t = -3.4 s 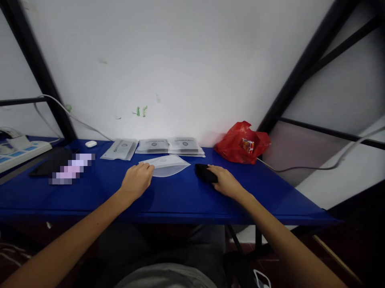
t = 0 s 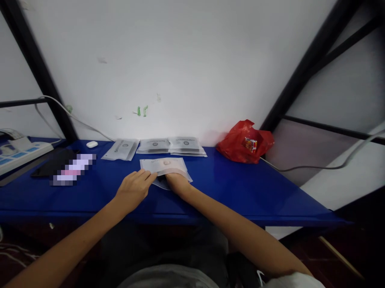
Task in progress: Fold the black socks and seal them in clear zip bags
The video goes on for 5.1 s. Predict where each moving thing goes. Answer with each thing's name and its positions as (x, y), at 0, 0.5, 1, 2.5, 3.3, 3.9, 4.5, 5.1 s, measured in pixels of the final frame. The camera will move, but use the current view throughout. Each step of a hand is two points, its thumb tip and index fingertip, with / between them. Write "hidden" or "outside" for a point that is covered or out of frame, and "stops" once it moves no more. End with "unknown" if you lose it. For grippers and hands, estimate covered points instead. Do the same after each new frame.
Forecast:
frosted zip bag with logo: (165, 168) (165, 169) (165, 168) (161, 171) (160, 172) (158, 172) (158, 174) (157, 171)
left hand: (147, 178)/(156, 175) (147, 177)/(154, 175) (148, 177)/(155, 175) (136, 185)/(148, 184) (147, 173)/(147, 173) (153, 176)/(157, 178) (153, 178)/(157, 182) (136, 171)/(139, 175)

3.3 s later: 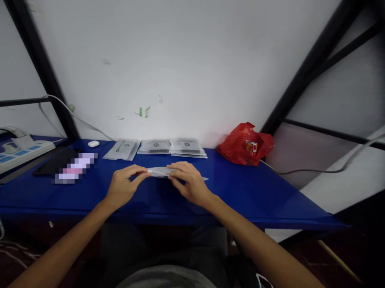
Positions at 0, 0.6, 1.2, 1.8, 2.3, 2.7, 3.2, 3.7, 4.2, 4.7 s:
left hand: (149, 173)/(149, 173) (155, 176)/(159, 178) (155, 178)/(158, 182) (138, 170)/(140, 175) (160, 178)/(161, 181) (157, 177)/(158, 180) (154, 174)/(155, 163) (148, 175)/(148, 168) (146, 169)/(145, 172) (143, 162)/(144, 165)
right hand: (171, 177)/(166, 178) (163, 178)/(158, 176) (168, 181)/(163, 184) (179, 175)/(174, 178) (173, 180)/(170, 181) (175, 179)/(172, 181) (184, 177)/(184, 167) (185, 177)/(185, 172) (184, 171)/(182, 174) (187, 168)/(185, 170)

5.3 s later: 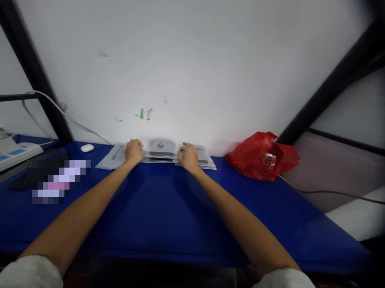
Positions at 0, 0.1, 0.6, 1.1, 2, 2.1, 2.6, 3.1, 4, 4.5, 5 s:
frosted zip bag with logo: (116, 157) (116, 157) (116, 157) (116, 157) (116, 157) (116, 157) (118, 157) (116, 159) (113, 164) (107, 180) (141, 187)
left hand: (140, 148)/(142, 148) (141, 147)/(142, 148) (159, 149)/(158, 142) (158, 151)/(152, 144) (154, 182)/(152, 173) (151, 180)/(151, 172) (132, 167)/(131, 166) (132, 171)/(130, 172) (140, 174)/(137, 175) (132, 188)/(136, 186) (136, 208)/(143, 206)
right hand: (180, 152)/(178, 153) (179, 152)/(178, 152) (172, 154)/(167, 147) (164, 155)/(169, 146) (182, 186)/(184, 177) (183, 187)/(184, 177) unknown

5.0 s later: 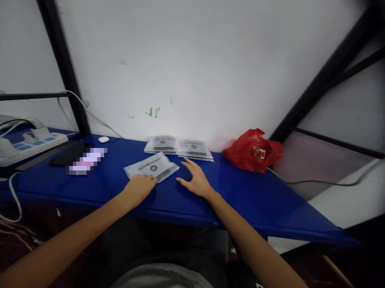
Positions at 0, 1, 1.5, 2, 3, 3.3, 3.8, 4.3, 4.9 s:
frosted zip bag with logo: (152, 168) (160, 164) (161, 164) (166, 164) (167, 178) (172, 184) (175, 186) (148, 173) (136, 168)
black socks: (154, 169) hidden hidden (164, 165) (176, 181) (183, 178) (187, 179) (190, 175) (190, 175)
left hand: (148, 183)/(153, 183) (157, 173)/(164, 173) (176, 175)/(175, 176) (141, 167)/(143, 168) (171, 165)/(167, 162) (164, 163)/(162, 164) (155, 166)/(156, 169) (138, 153)/(140, 155) (161, 167)/(161, 160)
right hand: (179, 178)/(181, 163) (183, 174)/(179, 174) (182, 174)/(177, 175) (188, 169)/(184, 170) (186, 176)/(185, 175) (181, 176)/(182, 174) (181, 179)/(180, 175) (199, 174)/(198, 170) (203, 167)/(204, 162)

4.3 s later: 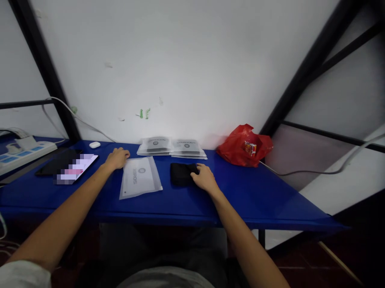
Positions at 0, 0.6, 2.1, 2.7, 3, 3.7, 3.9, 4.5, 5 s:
frosted zip bag with logo: (140, 177) (126, 173) (121, 174) stops
black socks: (183, 174) (184, 175) (181, 173) (190, 177) (175, 179) (174, 179) (178, 176) stops
left hand: (131, 157)/(132, 158) (154, 169)/(154, 162) (201, 183)/(195, 175) (186, 173)/(185, 171) (152, 160)/(148, 152) (156, 165)/(156, 167) (142, 160)/(143, 154) (160, 169)/(159, 166) (157, 171)/(156, 167)
right hand: (192, 173)/(192, 169) (196, 166)/(197, 161) (204, 171)/(208, 166) (204, 171)/(208, 166) (204, 171)/(207, 166) (188, 185)/(187, 180) (211, 179)/(206, 174) (197, 172)/(195, 166) (200, 172)/(197, 169)

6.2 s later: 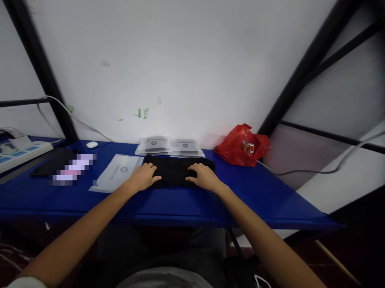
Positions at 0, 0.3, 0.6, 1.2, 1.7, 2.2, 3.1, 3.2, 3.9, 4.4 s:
black socks: (174, 171) (174, 171) (174, 181) stops
left hand: (160, 177)/(157, 171) (157, 171)/(155, 167) (160, 173)/(157, 174) (163, 172)/(156, 163) (163, 174)/(157, 164) (161, 174)/(157, 166) (151, 201)/(155, 190) (145, 199)/(154, 191) (147, 190)/(148, 192) (147, 180)/(150, 176)
right hand: (188, 179)/(187, 171) (191, 174)/(190, 171) (197, 177)/(199, 180) (198, 170)/(201, 164) (198, 170)/(200, 164) (201, 167)/(201, 163) (187, 203)/(184, 192) (193, 200)/(185, 192) (200, 192)/(198, 193) (193, 180)/(192, 174)

